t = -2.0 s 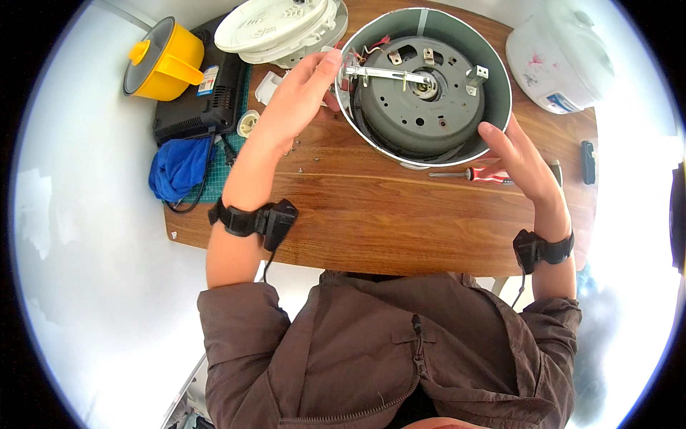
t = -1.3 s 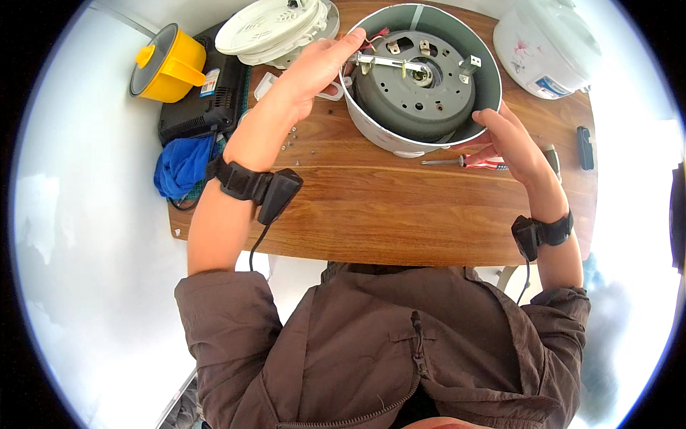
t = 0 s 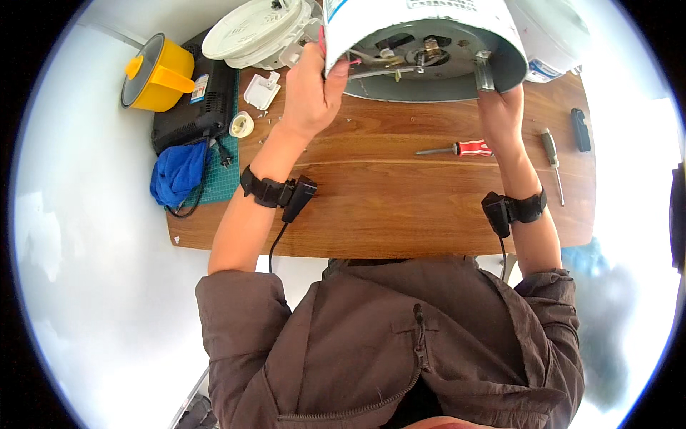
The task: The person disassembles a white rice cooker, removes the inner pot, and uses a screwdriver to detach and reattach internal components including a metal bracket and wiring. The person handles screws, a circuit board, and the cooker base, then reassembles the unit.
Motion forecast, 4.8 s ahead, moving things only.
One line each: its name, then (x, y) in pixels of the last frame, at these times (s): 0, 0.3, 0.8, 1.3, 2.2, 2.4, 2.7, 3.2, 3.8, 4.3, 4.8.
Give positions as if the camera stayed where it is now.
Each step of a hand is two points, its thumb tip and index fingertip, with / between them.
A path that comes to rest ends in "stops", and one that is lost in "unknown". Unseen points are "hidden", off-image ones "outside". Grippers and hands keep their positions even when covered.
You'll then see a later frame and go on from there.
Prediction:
white rice cooker body: (423, 45) (422, 42) (413, 42) (415, 40) (401, 14) (392, 9) (404, 12) (434, 59) (430, 67) (431, 67) (428, 73)
small metal screw: hidden hidden hidden hidden (404, 83) (404, 83) hidden hidden hidden (431, 168) (427, 167)
left hand: (350, 62)/(335, 53) (347, 69)/(335, 42) (364, 75)/(349, 38) (365, 78)/(353, 37) outside outside outside (364, 24)/(367, 37) (359, 30)/(367, 49) (340, 35)/(366, 47) (323, 57)/(339, 54)
right hand: (481, 72)/(480, 52) (476, 71)/(478, 52) (452, 65)/(451, 51) (452, 66)/(449, 52) (463, 50)/(453, 46) (408, 82)/(406, 73) (419, 88)/(415, 86) (476, 160)/(474, 153) (445, 164)/(444, 157) (442, 169)/(438, 162) (428, 169)/(432, 158)

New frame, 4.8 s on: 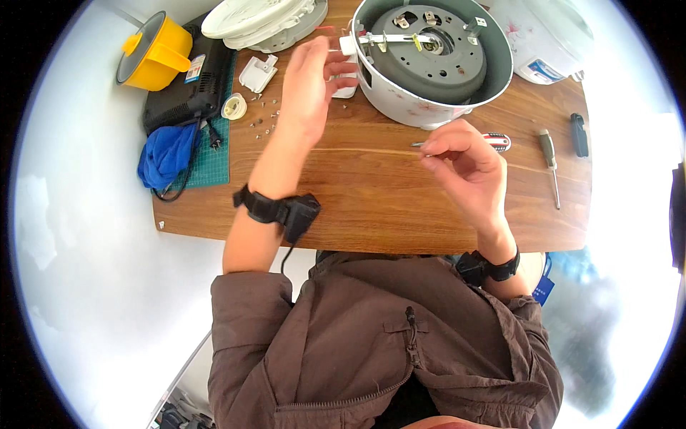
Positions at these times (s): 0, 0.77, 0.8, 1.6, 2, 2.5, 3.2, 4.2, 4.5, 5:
red and white handled screwdriver: (491, 142) (491, 142) (491, 142) (491, 142) (491, 142) (491, 142) (491, 142) (464, 155) stops
small metal screw: (423, 156) hidden hidden hidden hidden hidden hidden (414, 147) stops
left hand: (321, 41)/(338, 40) (412, 158)/(414, 150) (416, 160)/(417, 153) (425, 178)/(422, 172) (425, 178)/(422, 171) (429, 179)/(426, 172) (418, 160)/(418, 156) (404, 149)/(406, 142) stops
right hand: (423, 161)/(428, 148) (445, 145)/(450, 135) (480, 147)/(484, 137) (596, 202)/(599, 194) (594, 208)/(599, 198) (598, 218)/(604, 207) (569, 178)/(576, 157) (474, 168)/(478, 146) stops

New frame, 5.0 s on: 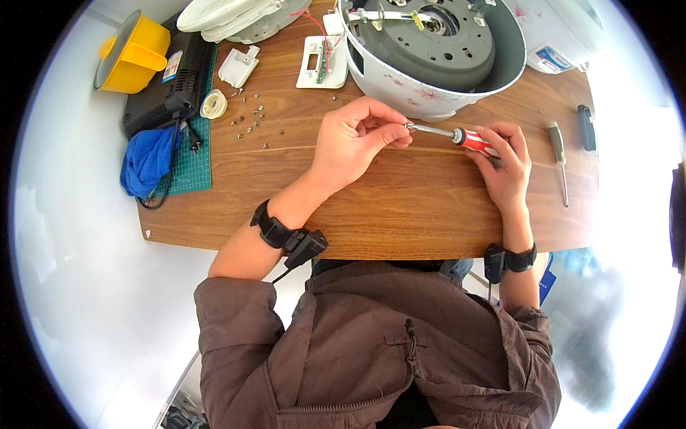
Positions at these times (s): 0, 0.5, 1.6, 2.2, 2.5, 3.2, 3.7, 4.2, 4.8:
white control panel with circuit board: (323, 62) (323, 62) (323, 62) (323, 62) (323, 62) (319, 68) (311, 63) (293, 69) (287, 70)
left hand: (400, 129)/(400, 122) (400, 128)/(401, 120) (400, 130)/(403, 121) (411, 140)/(409, 128) (345, 90)/(332, 80) (316, 96)/(305, 74) (315, 96)/(298, 76) (306, 100)/(289, 75) (299, 95)/(293, 71)

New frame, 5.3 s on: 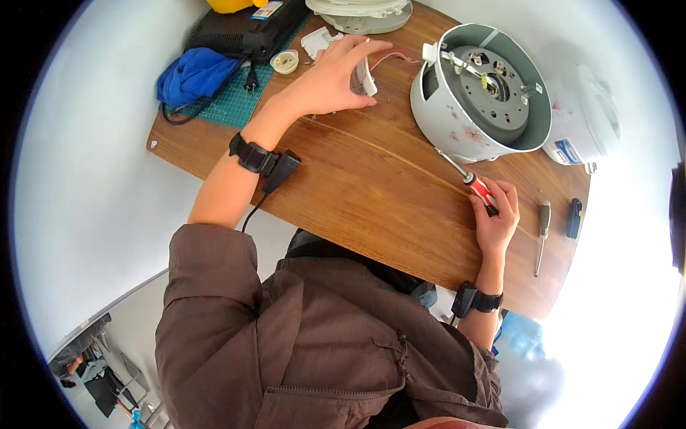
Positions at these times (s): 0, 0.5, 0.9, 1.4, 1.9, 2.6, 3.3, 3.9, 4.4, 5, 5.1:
red and white handled screwdriver: (472, 180) (472, 180) (467, 181) (467, 181) (464, 181) (464, 181) (465, 182) (465, 183) (465, 184) (537, 165) (539, 148)
white control panel with circuit board: (363, 77) (360, 79) (358, 83) (365, 93) (383, 78) (408, 59) (419, 60) (426, 59) (427, 59) (422, 65) (423, 65)
small metal screw: (436, 149) (434, 149) (427, 152) (426, 152) (420, 152) (419, 153) (420, 155) (420, 155) (421, 156) (480, 113) (475, 97)
left hand: (368, 96)/(387, 48) (374, 118)/(367, 39) (371, 109)/(352, 39) (371, 106)/(364, 60) (385, 88)/(386, 45) (418, 100)/(415, 21) (424, 108)/(423, 25) (433, 104)/(431, 23) (439, 101)/(435, 19) (430, 107)/(434, 31) (431, 109)/(436, 32)

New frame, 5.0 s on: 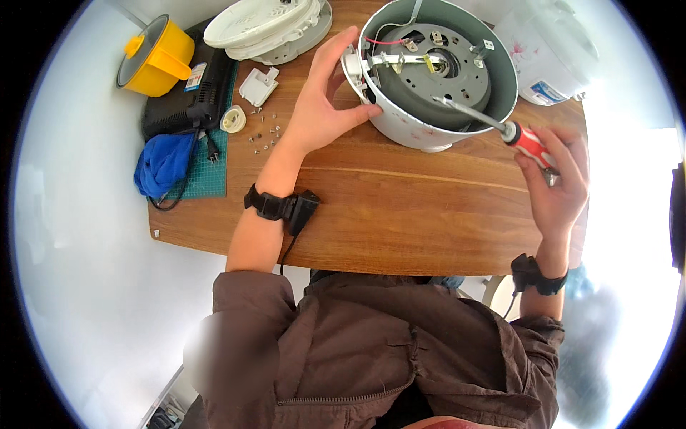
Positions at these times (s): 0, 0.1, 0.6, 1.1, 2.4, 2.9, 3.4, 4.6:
red and white handled screwdriver: (514, 134) (510, 115) (471, 102) (462, 100) (451, 96) (450, 93) (452, 89) (455, 87)
white control panel with circuit board: (355, 75) (356, 76) (348, 82) (346, 84) (343, 81) (347, 73) (347, 77) (334, 80)
small metal screw: (435, 99) (424, 85) (392, 91) (392, 84) (384, 82) (374, 91) hidden hidden
left hand: (382, 113)/(354, 31) (383, 116)/(356, 31) (378, 127)/(356, 35) (381, 121)/(357, 35) (378, 123)/(350, 34) (375, 115)/(336, 30) (375, 117)/(346, 35) (355, 102)/(346, 46)
right hand: (516, 157)/(531, 127) (520, 140)/(530, 109) (508, 125)/(503, 90) (501, 126)/(490, 84) (490, 120)/(477, 81) (484, 108)/(474, 76) (475, 104)/(466, 74) (479, 103)/(467, 74)

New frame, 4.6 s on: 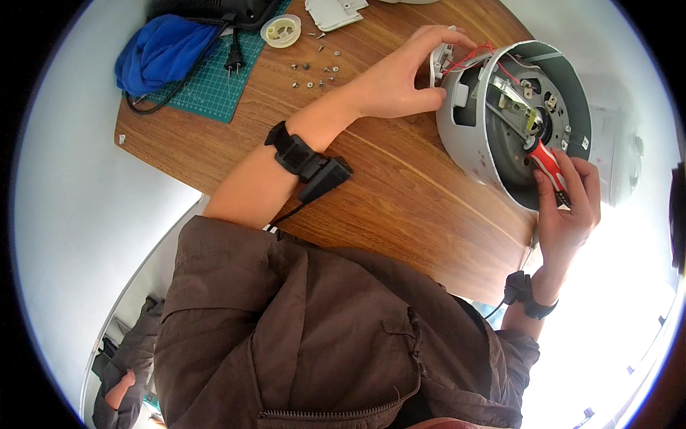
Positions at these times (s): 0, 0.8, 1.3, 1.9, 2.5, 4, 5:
white control panel with circuit board: (441, 62) (437, 62) (435, 61) (432, 74) (428, 87) hidden (426, 64)
small white lever cap: (461, 95) (461, 95) (461, 95) (459, 89) (461, 59) (476, 61) (473, 66)
left hand: (439, 93)/(474, 39) (443, 98)/(469, 38) (447, 101)/(462, 60) (455, 105)/(459, 78) (455, 59)/(464, 51) (481, 66)/(475, 55) (413, 73)/(393, 41)

